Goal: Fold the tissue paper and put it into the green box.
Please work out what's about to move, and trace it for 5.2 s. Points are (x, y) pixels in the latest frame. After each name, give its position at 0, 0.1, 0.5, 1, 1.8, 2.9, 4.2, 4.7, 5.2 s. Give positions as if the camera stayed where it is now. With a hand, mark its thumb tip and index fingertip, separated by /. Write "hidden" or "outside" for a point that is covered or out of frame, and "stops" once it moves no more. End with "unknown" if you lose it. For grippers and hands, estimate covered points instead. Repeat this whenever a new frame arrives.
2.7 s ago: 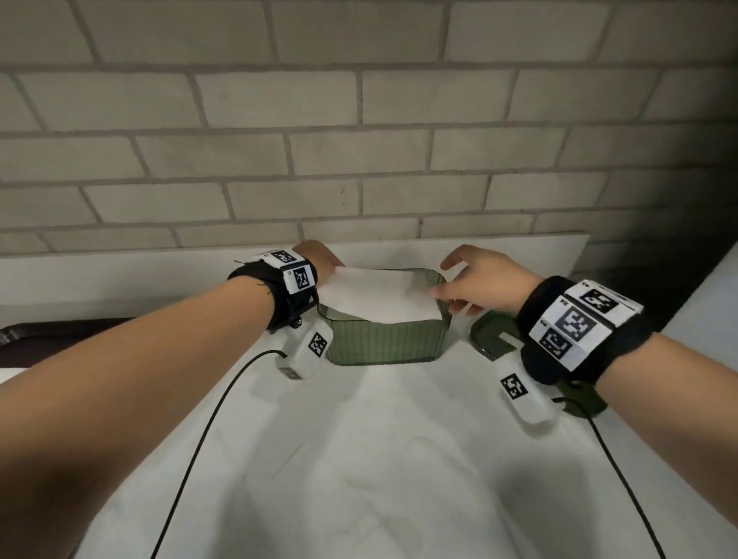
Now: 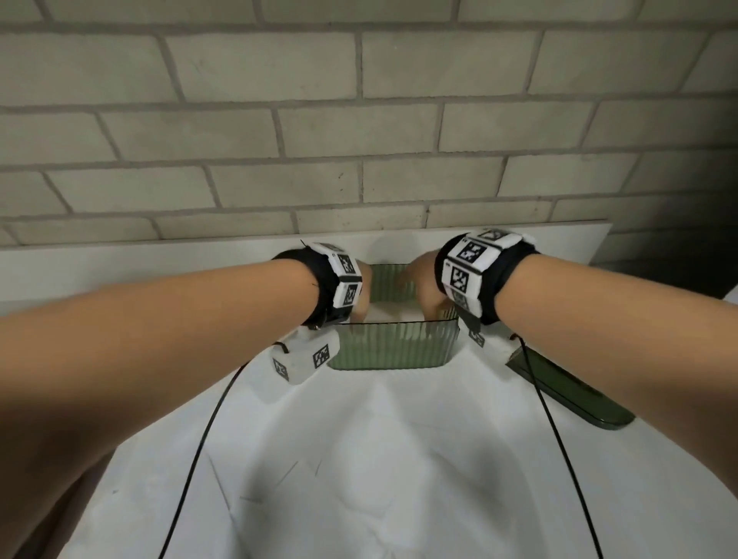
white folded tissue: hidden (395, 312) (388, 334) (388, 334) (388, 334) hidden hidden hidden hidden
white folded tissue: hidden hidden hidden (429, 523) (448, 512) (395, 273) (381, 301) (373, 305) (373, 306)
white folded tissue: hidden hidden hidden hidden hidden (358, 462) (307, 472) (289, 482) (255, 487)

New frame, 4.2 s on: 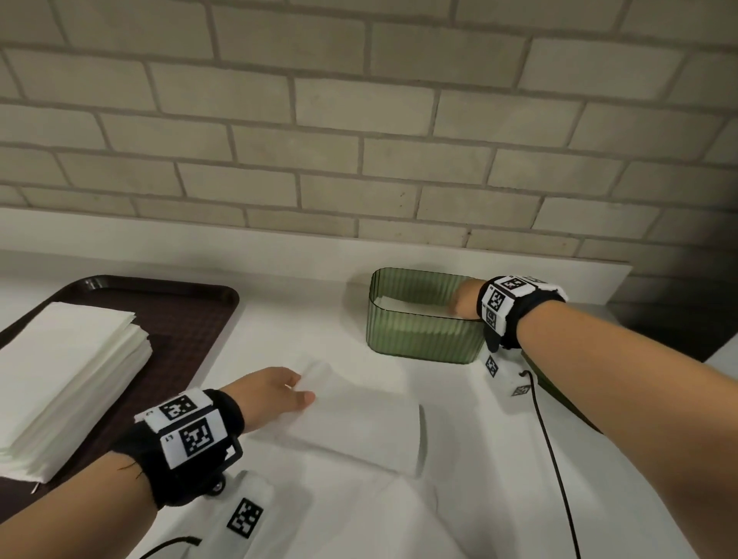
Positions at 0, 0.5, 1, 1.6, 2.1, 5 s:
white folded tissue: (355, 421) (345, 422) (318, 421) (316, 412) (441, 272) hidden
left hand: (313, 388)/(305, 384) (317, 395)/(279, 404) (280, 405)/(257, 393) (288, 407)/(292, 392) (409, 256)/(412, 245) unknown
right hand: (455, 318)/(462, 314) (460, 312)/(455, 294) (447, 317)/(454, 313) (442, 311)/(456, 314) (495, 252)/(465, 282) (436, 318)/(429, 306)

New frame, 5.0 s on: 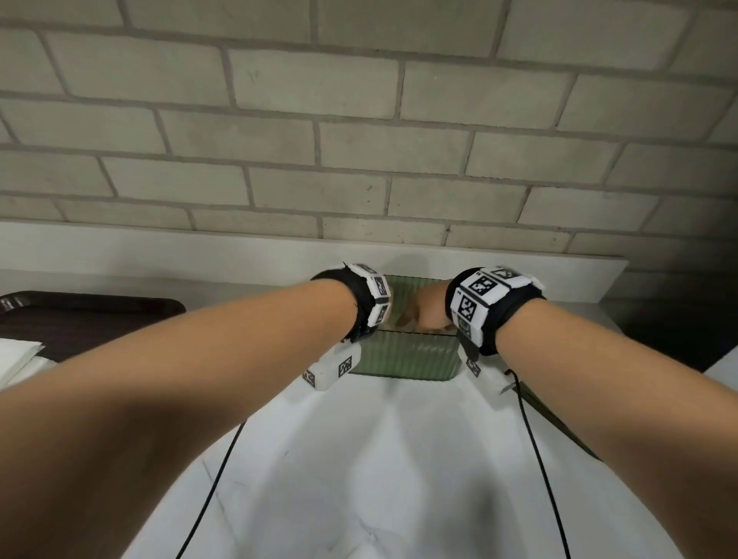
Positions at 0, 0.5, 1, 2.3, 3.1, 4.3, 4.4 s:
white folded tissue: hidden hidden outside outside outside outside (345, 533)
right hand: (411, 328)/(405, 314) (427, 455)/(414, 426) outside/(340, 554) (385, 551)/outside (438, 475)/(425, 489) (405, 544)/(400, 488) (406, 524)/(403, 470)

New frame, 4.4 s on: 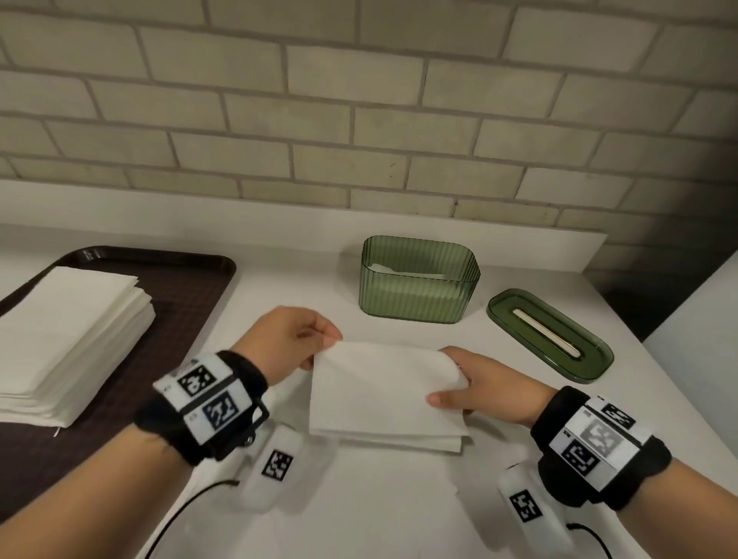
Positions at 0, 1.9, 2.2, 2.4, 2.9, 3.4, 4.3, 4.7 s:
white folded tissue: (386, 394) (414, 284) (416, 277) stops
right hand: (426, 399)/(423, 369) (446, 299)/(419, 279) (441, 294)/(433, 277) unknown

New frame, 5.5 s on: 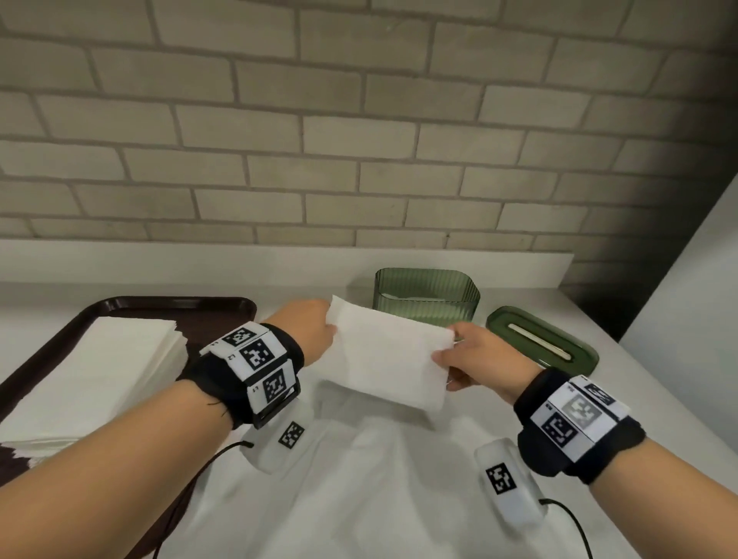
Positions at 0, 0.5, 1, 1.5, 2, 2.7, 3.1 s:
white folded tissue: (384, 354) (440, 300) (435, 281) (433, 294) (437, 297) (420, 298) (420, 298)
left hand: (331, 317)/(324, 306) (393, 287)/(390, 286) (395, 275)/(394, 266) (394, 289)/(390, 291) (428, 278)/(405, 290) (285, 355)/(282, 362) (269, 403)/(271, 410)
right hand: (432, 355)/(432, 346) (488, 294)/(488, 293) (476, 265)/(465, 257) (463, 282)/(450, 275) (452, 373)/(440, 372) (420, 431)/(367, 435) (406, 435)/(369, 428)

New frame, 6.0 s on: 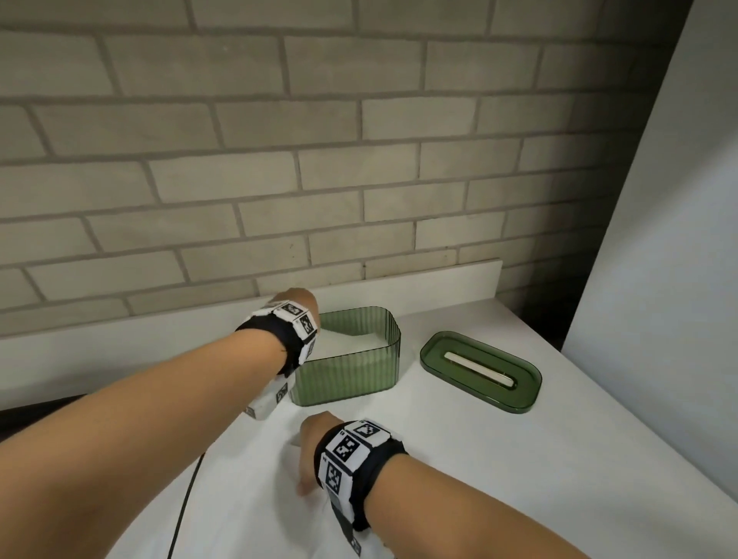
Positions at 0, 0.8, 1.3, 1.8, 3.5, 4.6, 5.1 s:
white folded tissue: (346, 342) (349, 346) (375, 343) hidden hidden hidden hidden
white folded tissue: (302, 490) (379, 419) (435, 389) (450, 353) (336, 346) hidden (321, 363)
left hand: (303, 334)/(294, 331) (291, 362)/(296, 360) (374, 351)/(379, 331) (378, 346)/(366, 351) (228, 470)/(254, 444) (229, 534)/(234, 495) (233, 543)/(238, 505)
right hand: (313, 512)/(309, 455) (415, 393)/(418, 397) (471, 379)/(475, 390) (486, 348)/(483, 355) (368, 342)/(365, 320) unknown

